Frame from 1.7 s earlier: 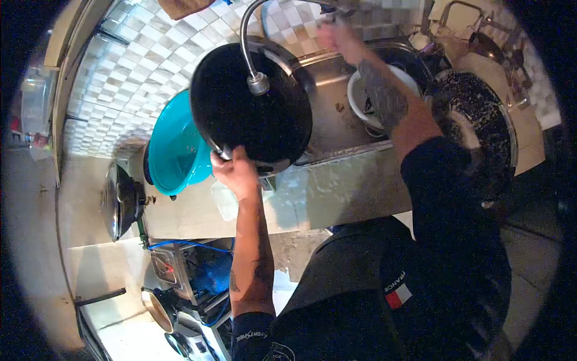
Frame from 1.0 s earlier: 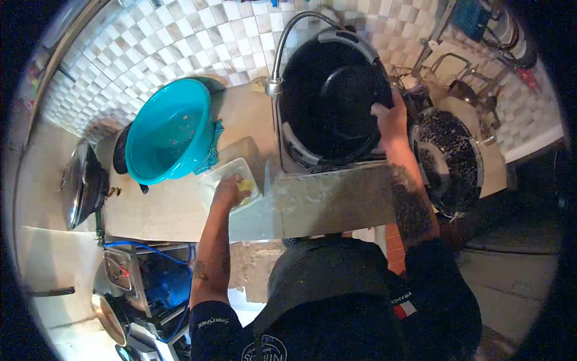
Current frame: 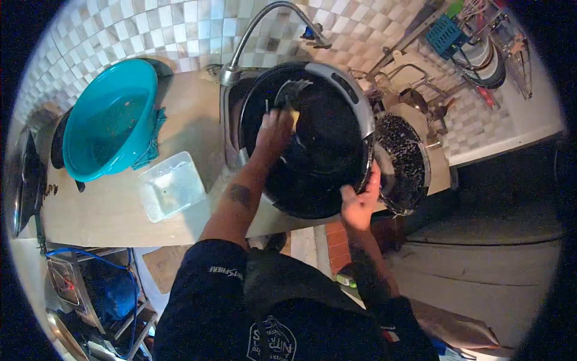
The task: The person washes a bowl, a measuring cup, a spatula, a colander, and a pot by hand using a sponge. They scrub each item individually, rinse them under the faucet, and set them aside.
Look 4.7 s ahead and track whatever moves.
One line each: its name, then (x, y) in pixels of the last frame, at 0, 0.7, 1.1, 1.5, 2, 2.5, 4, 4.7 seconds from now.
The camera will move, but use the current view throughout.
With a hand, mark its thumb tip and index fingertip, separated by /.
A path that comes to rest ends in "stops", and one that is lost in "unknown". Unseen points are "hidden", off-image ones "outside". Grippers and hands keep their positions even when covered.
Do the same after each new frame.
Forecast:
black basin with grey handles: (307, 140) (283, 157) (289, 153) (288, 155) (291, 156) (292, 157) (284, 152) (297, 157)
yellow sponge: (290, 119) (267, 162) hidden hidden hidden (321, 163) (236, 149) hidden
left hand: (290, 129)/(290, 116) (269, 161)/(275, 154) (267, 162)/(274, 152) (262, 158)/(264, 153) (304, 180)/(303, 172) (323, 158)/(317, 151) (226, 144)/(236, 136) (256, 165)/(262, 156)
right hand: (347, 185)/(366, 154) (338, 179)/(343, 159) (335, 175)/(343, 155) (334, 175)/(341, 154) (336, 174)/(346, 151) (343, 161)/(341, 152) stops

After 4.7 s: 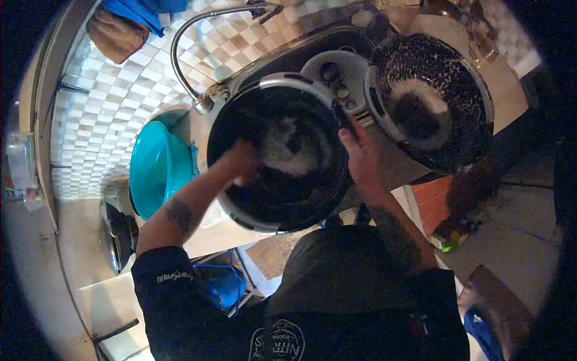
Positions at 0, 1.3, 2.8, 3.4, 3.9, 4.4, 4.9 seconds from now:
black basin with grey handles: (281, 152) (286, 158) (282, 147) (278, 145) (275, 149) (275, 145) (271, 163)
yellow sponge: hidden (233, 164) (258, 154) hidden hidden (324, 129) (302, 160)
left hand: (268, 164)/(274, 152) (228, 180)/(238, 165) (261, 163)/(260, 152) (282, 154)/(287, 145) (303, 157)/(308, 149) (315, 115)/(306, 107) (306, 79)/(303, 76)
right hand: (341, 129)/(340, 117) (340, 121)/(337, 108) (350, 112)/(342, 107) (348, 116)/(341, 113) (345, 116)/(339, 111) (350, 112)/(342, 110) (342, 115)/(333, 113)

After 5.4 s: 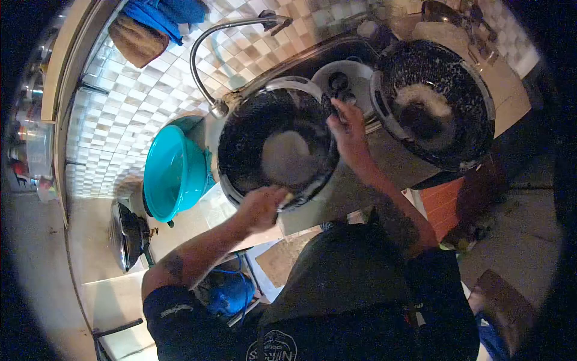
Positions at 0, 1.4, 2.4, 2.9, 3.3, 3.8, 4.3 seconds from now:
black basin with grey handles: (279, 144) (255, 66) (291, 87) (300, 79) (299, 78) (270, 101) (245, 75)
yellow sponge: (284, 199) hidden (218, 92) (235, 86) (249, 97) (252, 60) hidden
left hand: (275, 210)/(285, 190) (230, 131)/(236, 104) (220, 112)/(222, 66) (239, 89)/(225, 58) (249, 95)/(234, 66) (269, 95)/(276, 62) (234, 113)/(251, 91)
right hand: (326, 128)/(330, 113) (325, 50)/(311, 53) (335, 78)/(337, 67) (347, 79)/(348, 68) (348, 88)/(350, 68) (311, 110)/(310, 95) (296, 165)/(302, 133)

